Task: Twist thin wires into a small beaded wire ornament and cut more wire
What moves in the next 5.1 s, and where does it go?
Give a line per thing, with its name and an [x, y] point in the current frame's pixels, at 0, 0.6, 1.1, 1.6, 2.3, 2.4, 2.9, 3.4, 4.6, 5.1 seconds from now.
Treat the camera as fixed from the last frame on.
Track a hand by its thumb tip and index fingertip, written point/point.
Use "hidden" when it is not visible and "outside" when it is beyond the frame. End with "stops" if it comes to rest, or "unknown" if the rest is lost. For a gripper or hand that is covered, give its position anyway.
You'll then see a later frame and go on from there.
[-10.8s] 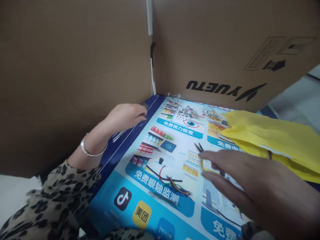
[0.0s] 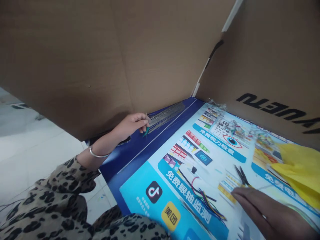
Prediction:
short thin binding wire: hidden [239, 182] [232, 166] [224, 165] [224, 165] [225, 165] [221, 163] [221, 162] [217, 164] [217, 164]
left hand: [149, 121]/[150, 123] [223, 164]/[220, 167] [217, 165]/[213, 169] [216, 170]/[215, 174] [216, 164]/[215, 164] [218, 163]/[220, 158] [218, 162]/[218, 164] [205, 151]/[203, 155] [214, 154]/[214, 156] [167, 119]/[166, 119]
right hand: [239, 202]/[231, 195] [253, 194]/[242, 194] [232, 172]/[227, 176] [229, 170]/[222, 168] [223, 170]/[220, 171] [222, 170]/[219, 171] [216, 169]/[215, 170] [217, 169]/[215, 170] [213, 169]/[207, 170] [213, 169]/[208, 172]

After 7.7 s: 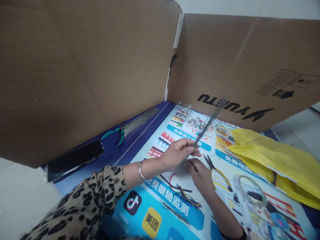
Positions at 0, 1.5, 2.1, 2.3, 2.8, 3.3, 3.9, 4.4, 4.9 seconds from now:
bunch of long thin silver wires: [218, 111] [206, 127] [212, 131] [228, 149] [235, 152] [192, 121] [211, 132] [219, 133] [198, 127]
short thin binding wire: hidden hidden hidden hidden [221, 123] [197, 165] hidden hidden [191, 166]
left hand: [196, 149]/[196, 148] [197, 165]/[201, 164] [196, 162]/[195, 170] [198, 166]/[195, 177] [195, 167]/[200, 170] [191, 156]/[195, 158] [196, 167]/[201, 166] [197, 169]/[199, 172] [193, 160]/[193, 163]
right hand: [188, 163]/[186, 163] [184, 167]/[180, 165] [198, 155]/[192, 154] [185, 144]/[178, 146] [212, 128]/[210, 126] [202, 165]/[197, 160] [191, 168]/[186, 169] [189, 170]/[185, 169] [196, 170]/[191, 169]

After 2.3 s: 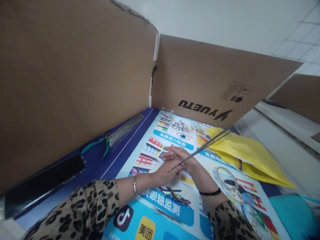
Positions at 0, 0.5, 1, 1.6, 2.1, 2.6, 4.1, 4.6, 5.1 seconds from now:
bunch of long thin silver wires: [205, 146] [210, 147] [175, 125] [191, 133] [198, 133] [181, 130] [209, 156] [206, 153] [205, 152]
short thin binding wire: hidden [198, 124] [183, 164] hidden hidden [178, 166] [185, 166] stops
left hand: [183, 165]/[183, 176] [181, 167]/[186, 168] [177, 156]/[180, 158] [183, 166]/[187, 165] [184, 168]/[186, 170] [179, 161]/[180, 163] [183, 166]/[180, 170] [181, 165]/[177, 169] [180, 164]/[177, 169]
right hand: [171, 146]/[165, 149] [191, 129]/[190, 128] [187, 163]/[183, 160] [178, 168]/[174, 170] [177, 170]/[174, 171] [182, 170]/[179, 170] [188, 166]/[187, 169] [186, 166]/[186, 169] [185, 168]/[184, 168]

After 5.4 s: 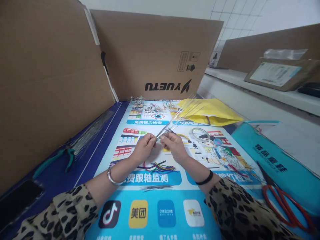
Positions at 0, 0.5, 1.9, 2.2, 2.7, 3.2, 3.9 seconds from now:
bunch of long thin silver wires: [174, 119] [174, 118] [176, 120] [165, 107] [165, 110] [175, 120] [169, 116]

